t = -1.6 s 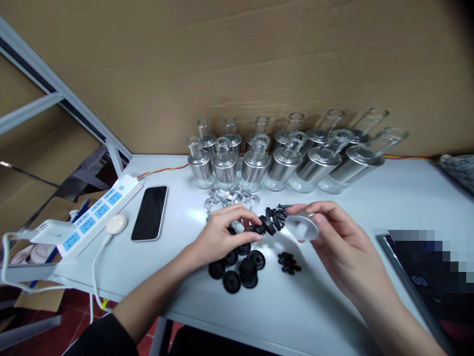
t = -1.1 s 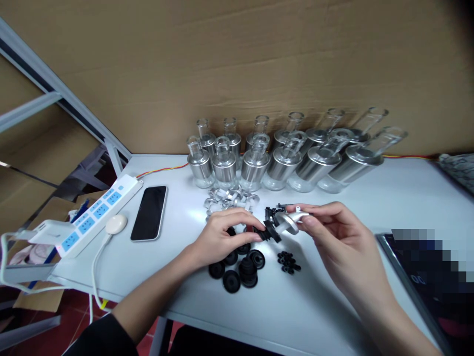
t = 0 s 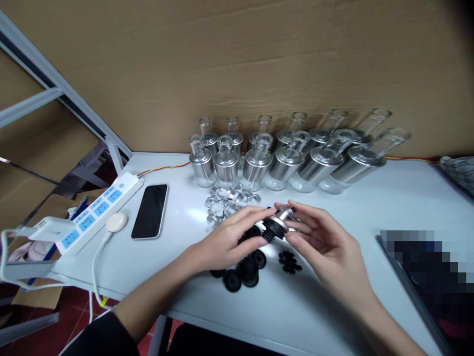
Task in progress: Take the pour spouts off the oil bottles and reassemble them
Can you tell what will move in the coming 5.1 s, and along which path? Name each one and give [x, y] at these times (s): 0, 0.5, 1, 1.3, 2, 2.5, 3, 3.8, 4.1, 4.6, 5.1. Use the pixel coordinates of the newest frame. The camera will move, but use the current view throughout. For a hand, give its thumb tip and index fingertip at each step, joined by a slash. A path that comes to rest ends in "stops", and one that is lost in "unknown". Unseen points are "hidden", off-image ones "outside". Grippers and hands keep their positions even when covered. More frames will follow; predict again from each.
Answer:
silver pour spout: [280, 222] [271, 220] [271, 227] [273, 230] [272, 229] [270, 222] [269, 228] [263, 230] [261, 232] [261, 242] [270, 224]
black ribbed rubber stopper: [273, 230] [268, 231] [269, 238] [270, 241] [269, 237] [273, 233] [270, 238] [266, 241] [263, 242] [263, 253] [270, 234]
left hand: [266, 241]/[283, 212] [266, 242]/[270, 218] [269, 248]/[272, 228] [271, 249]/[271, 232] [265, 246]/[277, 222] [273, 243]/[262, 228] [263, 245]/[261, 233] [259, 248]/[254, 240] [257, 250]/[252, 243] [256, 258]/[247, 253] [261, 239]/[265, 229]
right hand: [284, 233]/[284, 209] [272, 242]/[268, 218] [276, 246]/[271, 232] [279, 248]/[274, 237] [275, 242]/[273, 230] [276, 241]/[272, 224] [275, 245]/[268, 227] [275, 246]/[264, 230] [274, 249]/[265, 233] [274, 254]/[267, 247] [275, 242]/[278, 236]

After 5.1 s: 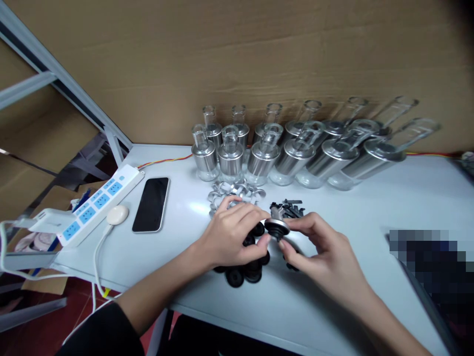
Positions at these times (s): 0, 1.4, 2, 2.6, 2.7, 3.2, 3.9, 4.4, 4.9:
silver pour spout: [276, 221] [261, 224] [264, 229] [265, 231] [265, 231] [264, 232] [266, 233] [271, 234] [270, 236]
black ribbed rubber stopper: [276, 230] [254, 230] [255, 237] [256, 238] [256, 238] [255, 238] [256, 242] [261, 239] [260, 243]
black plastic spout lever: hidden [289, 214] [281, 217] [280, 223] [280, 223] [279, 225] [280, 224] [285, 222] [285, 225]
left hand: [267, 236]/[271, 225] [258, 235]/[272, 201] [259, 240]/[280, 206] [259, 241]/[279, 211] [258, 241]/[279, 212] [258, 240]/[277, 212] [260, 244]/[280, 210] [266, 243]/[285, 199] [264, 246]/[287, 212]
right hand: [281, 239]/[284, 232] [296, 220]/[302, 229] [283, 229]/[295, 240] [283, 234]/[296, 246] [283, 233]/[296, 247] [281, 234]/[293, 250] [280, 232]/[281, 237] [283, 238]/[287, 239] [275, 240]/[282, 244]

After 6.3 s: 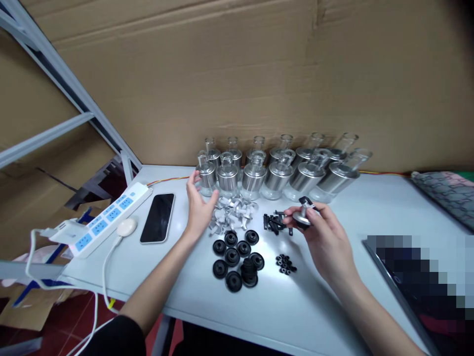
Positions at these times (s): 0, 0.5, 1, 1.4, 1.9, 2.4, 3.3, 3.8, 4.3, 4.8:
silver pour spout: [301, 217] [301, 220] [310, 215] [296, 212] [286, 212] [283, 214] [233, 165] [196, 160] [201, 155] [201, 155]
black ribbed rubber stopper: [301, 224] [300, 227] [304, 220] [292, 219] [280, 218] [280, 220] [229, 173] hidden hidden hidden
black plastic spout lever: [306, 201] [303, 204] [329, 205] [318, 216] [306, 213] [303, 216] [241, 155] [194, 150] [199, 145] [199, 146]
glass oil bottle with steel sleeve: [207, 176] [204, 180] [242, 226] [234, 213] [233, 214] [236, 217] [212, 189] [200, 181] [206, 178] [206, 179]
left hand: [218, 192]/[198, 172] [213, 189]/[199, 180] [230, 224]/[240, 207] [223, 219]/[232, 202] [224, 221]/[232, 202] [225, 221]/[235, 203] [223, 200]/[208, 182] [212, 188]/[197, 179] [209, 192]/[199, 179] [224, 212]/[232, 212]
right hand: [305, 208]/[303, 212] [304, 211]/[302, 212] [317, 212]/[313, 216] [304, 224]/[306, 219] [294, 225]/[295, 216] [293, 226]/[293, 219] [300, 224]/[291, 210] [294, 228]/[284, 212] [294, 225]/[289, 210] [292, 225]/[287, 213]

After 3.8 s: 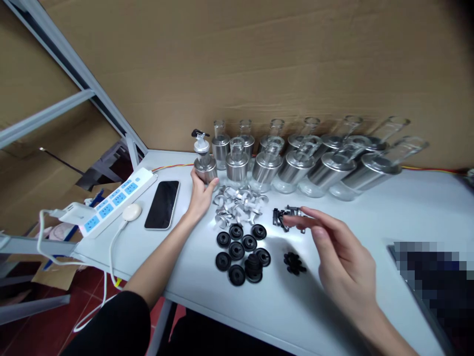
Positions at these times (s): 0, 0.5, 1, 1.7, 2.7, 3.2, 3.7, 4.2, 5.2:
silver pour spout: hidden hidden hidden hidden [274, 230] [287, 228] [278, 237] [270, 234] [273, 228]
left hand: [218, 177]/[203, 166] [215, 181]/[205, 166] [230, 203]/[238, 203] [238, 215]/[241, 216] [279, 248]/[278, 225] [277, 248]/[287, 235] [279, 250]/[284, 237] [264, 236]/[277, 235] [267, 233]/[273, 226]
right hand: [311, 228]/[300, 208] [311, 224]/[307, 207] [308, 224]/[304, 210] [307, 220]/[297, 216] [287, 227]/[281, 226] [292, 224]/[285, 223] [297, 250]/[295, 256] [290, 250]/[288, 255] [293, 229]/[284, 227]

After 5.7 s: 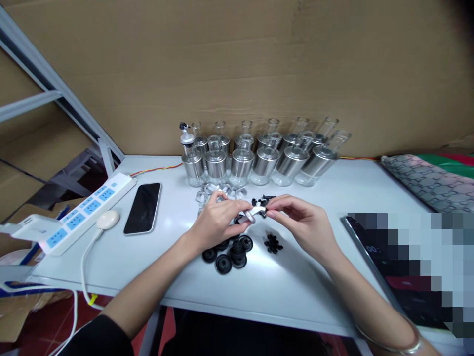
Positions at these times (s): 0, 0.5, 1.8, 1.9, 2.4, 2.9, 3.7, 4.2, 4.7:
silver pour spout: [252, 214] [253, 215] [253, 212] [257, 205] [265, 199] [269, 200] [273, 204] [272, 195] [266, 204]
small black spout tip cap: [266, 212] [266, 213] [270, 214] [276, 208] [283, 200] [289, 199] [295, 201] [291, 194] [284, 201]
black ribbed rubber stopper: [241, 222] [241, 222] [241, 222] [241, 222] [241, 222] [241, 221] [256, 217] [255, 207] [255, 207]
left hand: [249, 219]/[252, 211] [250, 221]/[254, 212] [248, 218]/[252, 203] [247, 216]/[249, 200] [243, 221]/[249, 222] [241, 220]/[243, 223] [247, 213]/[255, 212] [246, 210]/[248, 207] [247, 211]/[248, 205]
right hand: [266, 211]/[268, 212] [267, 214]/[270, 214] [272, 212]/[260, 206] [277, 206]/[266, 200] [282, 199]/[273, 193] [288, 197]/[276, 193] [293, 197]/[278, 196] [289, 193]/[279, 190] [283, 198]/[271, 196]

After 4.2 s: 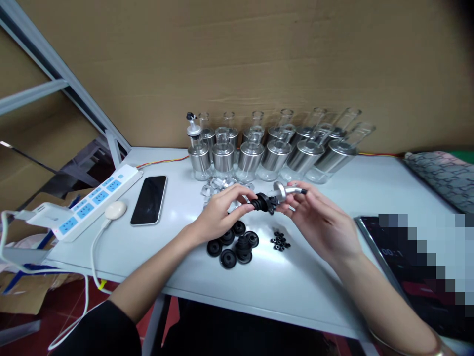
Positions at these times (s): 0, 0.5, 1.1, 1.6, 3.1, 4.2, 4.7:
silver pour spout: [282, 191] [276, 200] [272, 201] [270, 203] [257, 196] [259, 206] [256, 209]
small black spout tip cap: [304, 191] [295, 198] [289, 200] [286, 201] hidden hidden hidden
black ribbed rubber stopper: [263, 203] [263, 203] [261, 203] [260, 205] [257, 204] [258, 213] [254, 218]
left hand: [254, 206]/[257, 203] [255, 207]/[256, 200] [256, 209]/[269, 192] [259, 210]/[274, 195] [255, 209]/[249, 201] [253, 220]/[251, 214] [251, 227]/[242, 219]
right hand: [302, 190]/[290, 186] [295, 195]/[282, 192] [287, 199]/[277, 194] [285, 200]/[275, 196] [261, 208]/[261, 198] [256, 220]/[261, 209] [256, 225]/[253, 211]

